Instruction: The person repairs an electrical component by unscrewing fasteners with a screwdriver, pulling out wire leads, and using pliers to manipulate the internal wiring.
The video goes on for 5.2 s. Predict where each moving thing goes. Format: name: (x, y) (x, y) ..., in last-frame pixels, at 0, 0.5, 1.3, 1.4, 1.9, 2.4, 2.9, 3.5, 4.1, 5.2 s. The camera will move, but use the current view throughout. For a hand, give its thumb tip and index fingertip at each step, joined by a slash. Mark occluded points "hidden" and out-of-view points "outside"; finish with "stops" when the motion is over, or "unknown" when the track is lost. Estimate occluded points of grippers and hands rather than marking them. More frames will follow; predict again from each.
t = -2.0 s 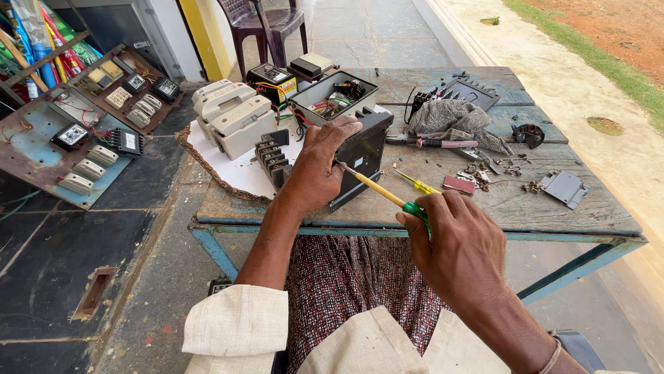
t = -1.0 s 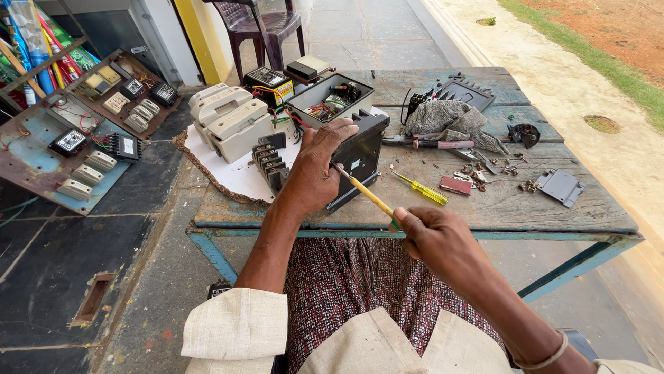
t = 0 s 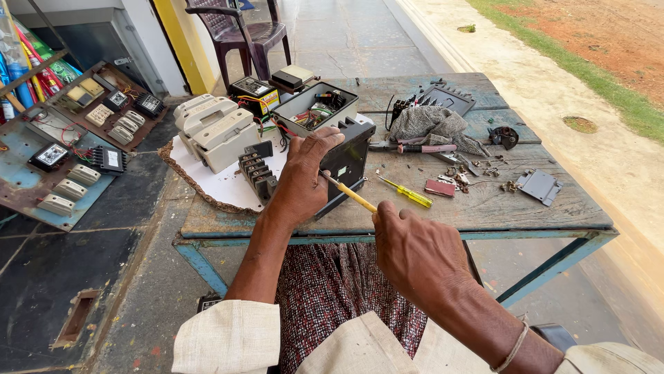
green-handled screwdriver with yellow shaft: (371, 209) (371, 208) (417, 187) (417, 188) (413, 190) (417, 187) (429, 178) (422, 181) (417, 182) (430, 179)
left hand: (321, 175)/(343, 138) (325, 175)/(345, 137) (367, 155)/(347, 115) (367, 152)/(348, 115) (362, 146)/(347, 114) (361, 145)/(351, 117) (365, 145)/(352, 118) (373, 147)/(355, 119) (375, 148)/(356, 121) (375, 152)/(358, 123)
right hand: (377, 222)/(393, 232) (376, 218)/(390, 232) (423, 197)/(421, 190) (422, 196)/(420, 189) (417, 197)/(415, 189) (421, 200)/(433, 197) (433, 188)/(447, 188) (421, 193)/(440, 186) (433, 195)/(436, 215) (435, 194)/(451, 193)

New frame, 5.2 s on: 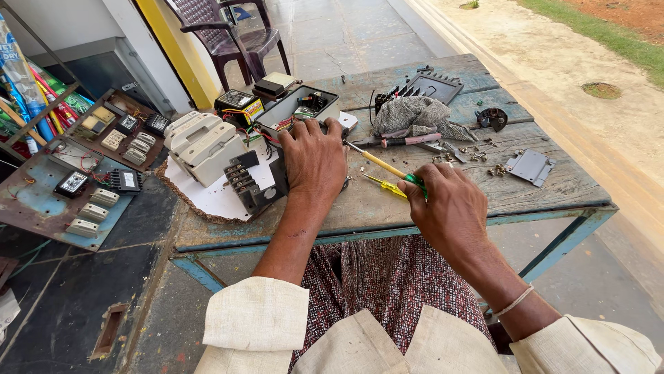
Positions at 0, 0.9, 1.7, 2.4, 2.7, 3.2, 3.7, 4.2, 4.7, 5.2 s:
green-handled screwdriver with yellow shaft: (396, 172) (388, 185) (388, 184) (392, 180) (387, 184) stops
left hand: (345, 150)/(324, 124) (344, 150)/(325, 126) (331, 139)/(334, 128) (328, 144)/(333, 131) (331, 140)/(334, 132) (335, 147)/(333, 131) (332, 143)/(333, 134) (332, 146)/(335, 131) (335, 143)/(338, 133) (335, 150)/(337, 129)
right hand: (401, 187)/(420, 184) (400, 185)/(391, 205) (403, 188)/(393, 200) (396, 192)/(409, 196) (391, 190)/(401, 203) (387, 189)/(400, 205) (388, 184)/(399, 202) (387, 183)/(394, 203) (387, 181)/(391, 209) (392, 181)/(395, 205)

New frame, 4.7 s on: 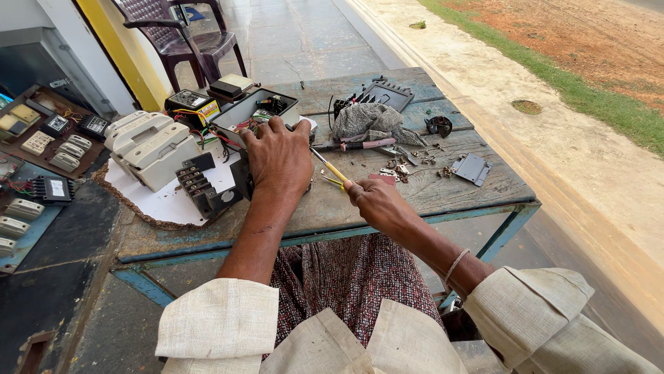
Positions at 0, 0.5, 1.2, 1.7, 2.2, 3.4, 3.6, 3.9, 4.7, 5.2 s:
black electrical component with terminals and wires: (276, 169) (275, 167) (266, 177) (267, 173) (266, 173) (272, 169) (275, 168) (279, 169) (291, 196) (292, 194)
green-handled screwdriver with yellow shaft: (343, 180) (346, 179) (328, 194) (291, 217) (292, 219) (306, 222) (307, 224) (313, 227) (361, 169) (353, 170)
left hand: (297, 141)/(299, 131) (297, 148)/(299, 127) (237, 186)/(237, 141) (247, 179)/(247, 141) (250, 182)/(243, 140) (258, 189)/(255, 148) (259, 189)/(257, 147) (260, 191)/(262, 150) (296, 228)/(309, 209) (315, 231)/(329, 210)
right hand: (348, 179)/(352, 207) (352, 178)/(356, 202) (337, 212)/(332, 204) (298, 238)/(303, 214) (297, 235)/(304, 213) (309, 225)/(326, 248) (309, 227)/(320, 248) (313, 230)/(332, 253) (359, 178)/(374, 179) (360, 181)/(366, 175)

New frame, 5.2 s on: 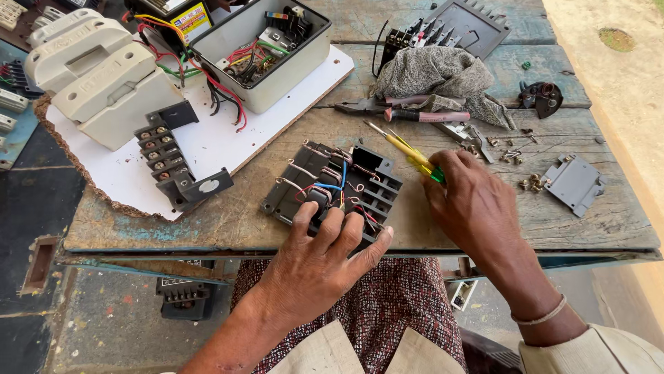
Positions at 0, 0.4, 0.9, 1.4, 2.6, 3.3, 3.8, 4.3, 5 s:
black electrical component with terminals and wires: (334, 194) (348, 190) (368, 189) (358, 199) (340, 189) (335, 192) (333, 193) (335, 201) (337, 200)
pliers with pink handles: (403, 110) (403, 110) (403, 110) (403, 110) (417, 116) (549, 44) (455, 163) (450, 172) (400, 160)
left hand: (358, 258)/(385, 235) (357, 261)/(367, 226) (376, 190)/(382, 179) (359, 195)/(373, 184) (350, 177)/(356, 153) (341, 175)/(355, 161) (342, 171)/(355, 170) (353, 175)/(356, 174) (354, 170)/(361, 173)
right hand: (429, 181)/(438, 170) (422, 177)/(435, 157) (412, 203)/(414, 187) (396, 209)/(396, 200) (417, 130)/(422, 113) (551, 72)/(519, 80) (454, 178)/(436, 169) (433, 200)/(424, 190) (379, 181)/(396, 159)

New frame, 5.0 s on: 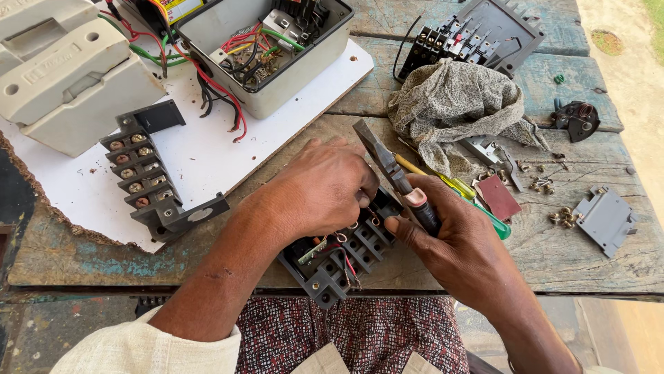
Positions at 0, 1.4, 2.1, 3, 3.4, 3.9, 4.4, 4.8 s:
pliers with pink handles: (413, 195) (473, 252) (457, 281) (453, 278) (444, 271) (441, 278) (459, 273) (470, 286)
left hand: (352, 197)/(360, 199) (367, 220)/(360, 203) (364, 216)/(367, 204) (352, 201)/(364, 207) stops
right hand: (384, 219)/(404, 184) (471, 278)/(461, 263) (470, 320)/(472, 276) (475, 318)/(476, 273) (480, 310)/(472, 266) (458, 314)/(481, 320) (495, 318)/(489, 297) (499, 330)/(489, 309)

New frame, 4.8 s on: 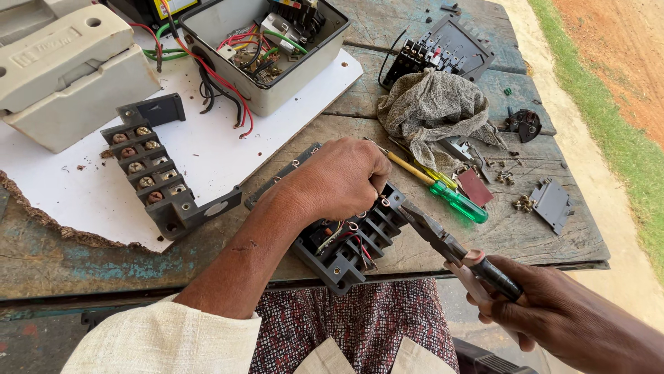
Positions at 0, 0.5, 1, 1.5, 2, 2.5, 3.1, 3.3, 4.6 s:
black electrical component with terminals and wires: (331, 221) (337, 219) (335, 219) (338, 217) (337, 215) (340, 208) (332, 214) stops
pliers with pink handles: (467, 262) (465, 268) (449, 262) (465, 246) (458, 221) (448, 185) (446, 227) (440, 236) (416, 180)
left hand: (360, 191)/(365, 196) (348, 213)/(373, 201) (346, 210)/(365, 204) (341, 187)/(366, 182) (337, 197)/(345, 179) (352, 207)/(341, 146) (343, 210)/(355, 205) (348, 207)/(349, 203) (346, 204)/(356, 201)
right hand: (489, 301)/(476, 285) (475, 306)/(468, 282) (466, 303)/(458, 283) (496, 287)/(478, 259) (495, 257)/(467, 228) (495, 196)/(455, 176) (476, 260)/(474, 248) (453, 269)/(449, 254) (384, 221)/(402, 186)

